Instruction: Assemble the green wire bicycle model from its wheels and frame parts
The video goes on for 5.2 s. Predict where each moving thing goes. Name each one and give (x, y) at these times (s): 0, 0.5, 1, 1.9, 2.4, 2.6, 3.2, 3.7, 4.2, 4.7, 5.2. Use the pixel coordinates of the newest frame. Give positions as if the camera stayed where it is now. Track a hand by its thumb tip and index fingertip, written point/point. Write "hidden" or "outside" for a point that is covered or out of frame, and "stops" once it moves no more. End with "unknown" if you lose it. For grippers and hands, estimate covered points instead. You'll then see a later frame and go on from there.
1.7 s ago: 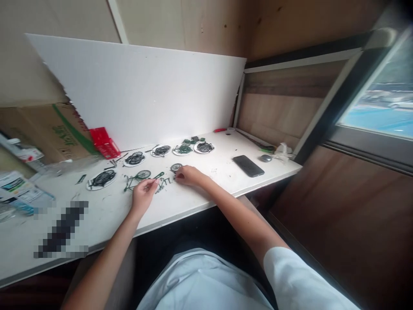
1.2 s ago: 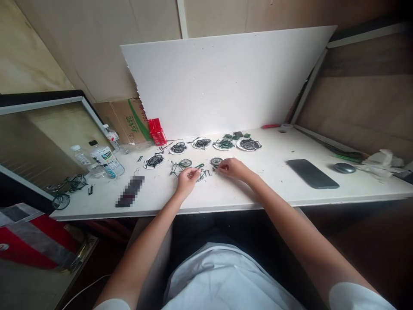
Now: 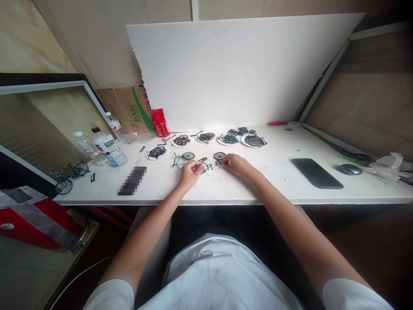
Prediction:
right hand: (222, 166)/(222, 167) (223, 166)/(221, 167) (218, 160)/(219, 163) (208, 161)/(209, 164) (207, 163)/(208, 166) stops

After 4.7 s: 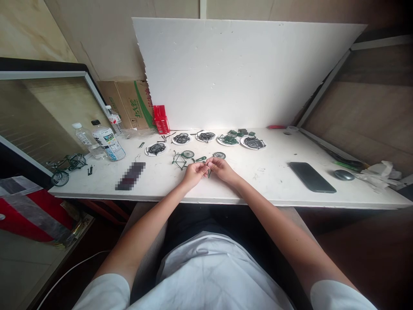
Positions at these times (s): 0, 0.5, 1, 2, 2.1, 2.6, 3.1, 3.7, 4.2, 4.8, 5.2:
right hand: (206, 163)/(206, 167) (207, 163)/(207, 167) (206, 162)/(206, 165) (207, 162)/(207, 166) (207, 162)/(207, 166) (206, 163)/(205, 165) (208, 163)/(208, 167) (207, 160)/(208, 161) (221, 158)/(220, 159) (220, 162)/(219, 161) (222, 158)/(220, 158)

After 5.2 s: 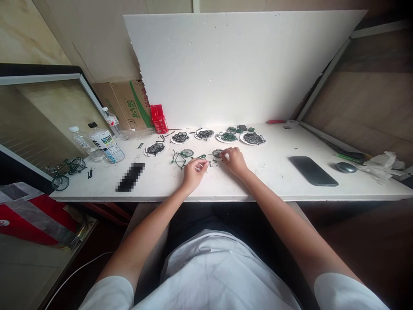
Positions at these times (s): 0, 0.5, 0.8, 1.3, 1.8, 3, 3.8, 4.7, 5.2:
right hand: (222, 156)/(220, 156) (215, 154)/(215, 154) (215, 155)/(214, 156) (214, 156)/(214, 156) (215, 155)/(216, 158) (215, 153)/(218, 162) (214, 155)/(220, 163) (215, 154)/(223, 165) (215, 155)/(220, 162)

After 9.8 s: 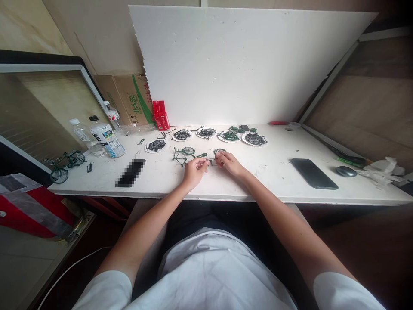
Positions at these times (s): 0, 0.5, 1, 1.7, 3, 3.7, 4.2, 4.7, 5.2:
small silver screwdriver: (214, 158) (214, 158) (214, 158) (214, 160) (225, 152) (212, 157) stops
right hand: (215, 153)/(219, 162) (215, 152)/(218, 164) (215, 155)/(218, 163) (214, 155)/(218, 165) (223, 146)/(224, 154) (216, 161)/(216, 161) (216, 162)/(213, 162) stops

